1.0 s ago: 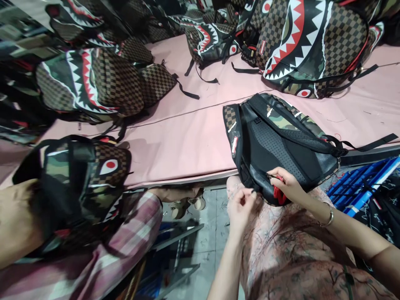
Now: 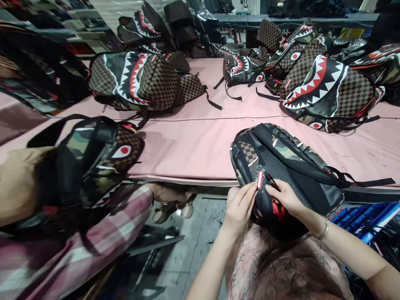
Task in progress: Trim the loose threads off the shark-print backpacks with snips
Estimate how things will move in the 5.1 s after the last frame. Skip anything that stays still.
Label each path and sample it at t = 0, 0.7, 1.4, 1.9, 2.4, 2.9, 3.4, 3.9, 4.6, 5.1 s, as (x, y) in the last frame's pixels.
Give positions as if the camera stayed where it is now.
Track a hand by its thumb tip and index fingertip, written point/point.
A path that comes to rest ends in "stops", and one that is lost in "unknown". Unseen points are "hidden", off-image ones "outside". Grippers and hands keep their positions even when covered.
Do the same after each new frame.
thread snips with red ribbon: (273, 184) (275, 182) (275, 187) (274, 186) (273, 183) (274, 181) (272, 189) (272, 190) (271, 191) (286, 185)
left hand: (253, 199)/(258, 189) (241, 220)/(239, 222) (242, 228)/(238, 222) (244, 224)/(239, 218) (244, 213)/(245, 208) (254, 196)/(258, 190) (254, 195)/(259, 190) (255, 193)/(259, 189) (245, 181)/(250, 181) (265, 183)/(260, 172)
right hand: (265, 188)/(266, 191) (268, 187)/(273, 190) (266, 190)/(274, 193) (266, 190)/(272, 193) (266, 188)/(272, 192) (273, 186)/(272, 181) (277, 193)/(272, 188) (275, 192)/(271, 186) (277, 195)/(273, 190) (280, 178)/(280, 179)

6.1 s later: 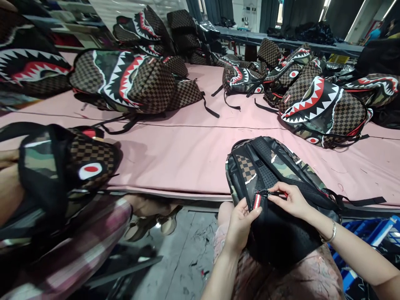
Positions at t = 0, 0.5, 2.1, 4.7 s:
checkered camo shark-print backpack: (277, 200) (270, 200) (266, 198) (266, 202)
thread snips with red ribbon: (270, 193) (270, 179) (250, 185) (244, 195)
left hand: (262, 208)/(261, 194) (253, 215)/(249, 199) (242, 220)/(241, 198) (245, 218)/(243, 195)
right hand: (271, 198)/(269, 195) (267, 184)/(266, 181) (249, 195)/(246, 192) (244, 204)/(243, 199)

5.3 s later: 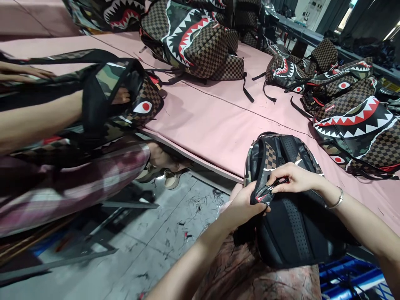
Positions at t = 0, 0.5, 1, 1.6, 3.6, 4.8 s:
checkered camo shark-print backpack: (294, 200) (292, 200) (292, 199) (292, 199) (308, 212) (320, 220)
thread snips with red ribbon: (274, 185) (273, 171) (276, 177) (274, 180) (356, 268) (357, 265)
left hand: (271, 207)/(269, 185) (263, 196)/(264, 186) (258, 185)/(259, 192) (260, 185)/(261, 193) (263, 194)/(254, 176) (324, 255)/(323, 261)
right hand: (273, 194)/(270, 189) (276, 176)/(273, 168) (278, 180)/(274, 174) (277, 183)/(273, 179) (349, 281)/(331, 256) (358, 275)/(347, 258)

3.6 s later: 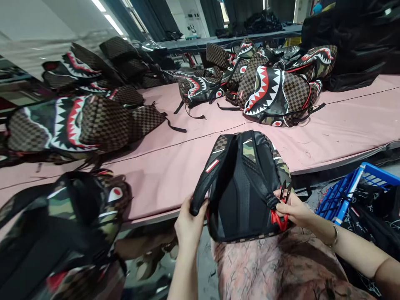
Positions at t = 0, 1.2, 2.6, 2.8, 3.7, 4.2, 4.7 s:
thread snips with red ribbon: (284, 195) (275, 195) (289, 209) (279, 211) (277, 187) (275, 187) (275, 190)
left hand: (208, 201)/(194, 194) (256, 206)/(260, 210) (244, 202)/(257, 211) (261, 196)/(257, 210) (255, 190)/(257, 194) (256, 190)/(257, 194) (258, 189)/(257, 197)
right hand: (276, 208)/(272, 201) (273, 201)/(272, 195) (280, 217)/(276, 203) (277, 214)/(280, 215) (281, 189)/(279, 184) stops

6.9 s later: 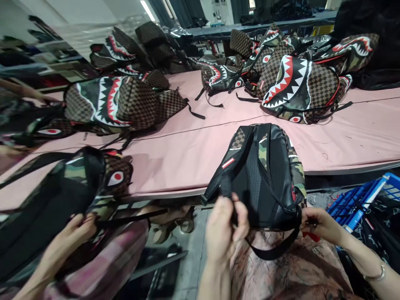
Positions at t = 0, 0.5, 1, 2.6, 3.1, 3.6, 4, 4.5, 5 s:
checkered camo shark-print backpack: (259, 177) (258, 173) (257, 174) (261, 176) (257, 182) (252, 146) (236, 118) (230, 120) (235, 120)
thread snips with red ribbon: (311, 223) (274, 203) (276, 200) (294, 177) (306, 149) (332, 127) (290, 131) (286, 125) (287, 124)
left hand: (228, 197)/(235, 200) (269, 208)/(272, 211) (266, 209)/(269, 212) (232, 216)/(245, 241) (226, 200)/(225, 202) (217, 175)/(214, 173) (235, 145)/(229, 134) (269, 133)/(271, 132) (271, 127)/(273, 131)
right hand: (300, 227)/(308, 228) (277, 205)/(276, 199) (282, 200)/(280, 199) (297, 177)/(293, 176) (300, 145)/(296, 153) (316, 120)/(307, 113) (284, 150)/(286, 132) (286, 140)/(286, 118) (293, 129)/(287, 113)

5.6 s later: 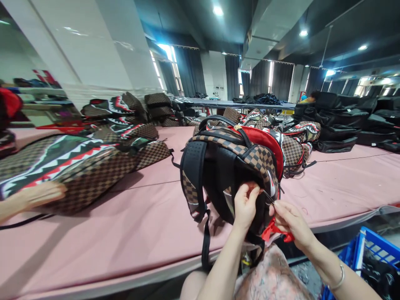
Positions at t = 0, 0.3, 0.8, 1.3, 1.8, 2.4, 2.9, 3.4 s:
checkered camo shark-print backpack: (231, 182) (231, 181) (232, 181) (237, 179) (236, 178) (238, 178) (241, 188) (248, 197)
thread snips with red ribbon: (270, 200) (273, 189) (273, 190) (278, 196) (273, 188) (281, 186) (276, 177) (265, 173)
left hand: (259, 187)/(258, 188) (259, 187)/(259, 189) (252, 191)/(257, 192) (269, 188)/(269, 188) (262, 183)/(262, 186) (260, 186)/(265, 195) (268, 169)/(266, 175) (235, 129)/(227, 137)
right hand: (275, 203)/(272, 215) (273, 198)/(271, 209) (274, 197)/(272, 207) (281, 198)/(278, 208) (276, 191)/(273, 202) (285, 189)/(279, 199) (281, 176)/(272, 179) (260, 175)/(260, 175)

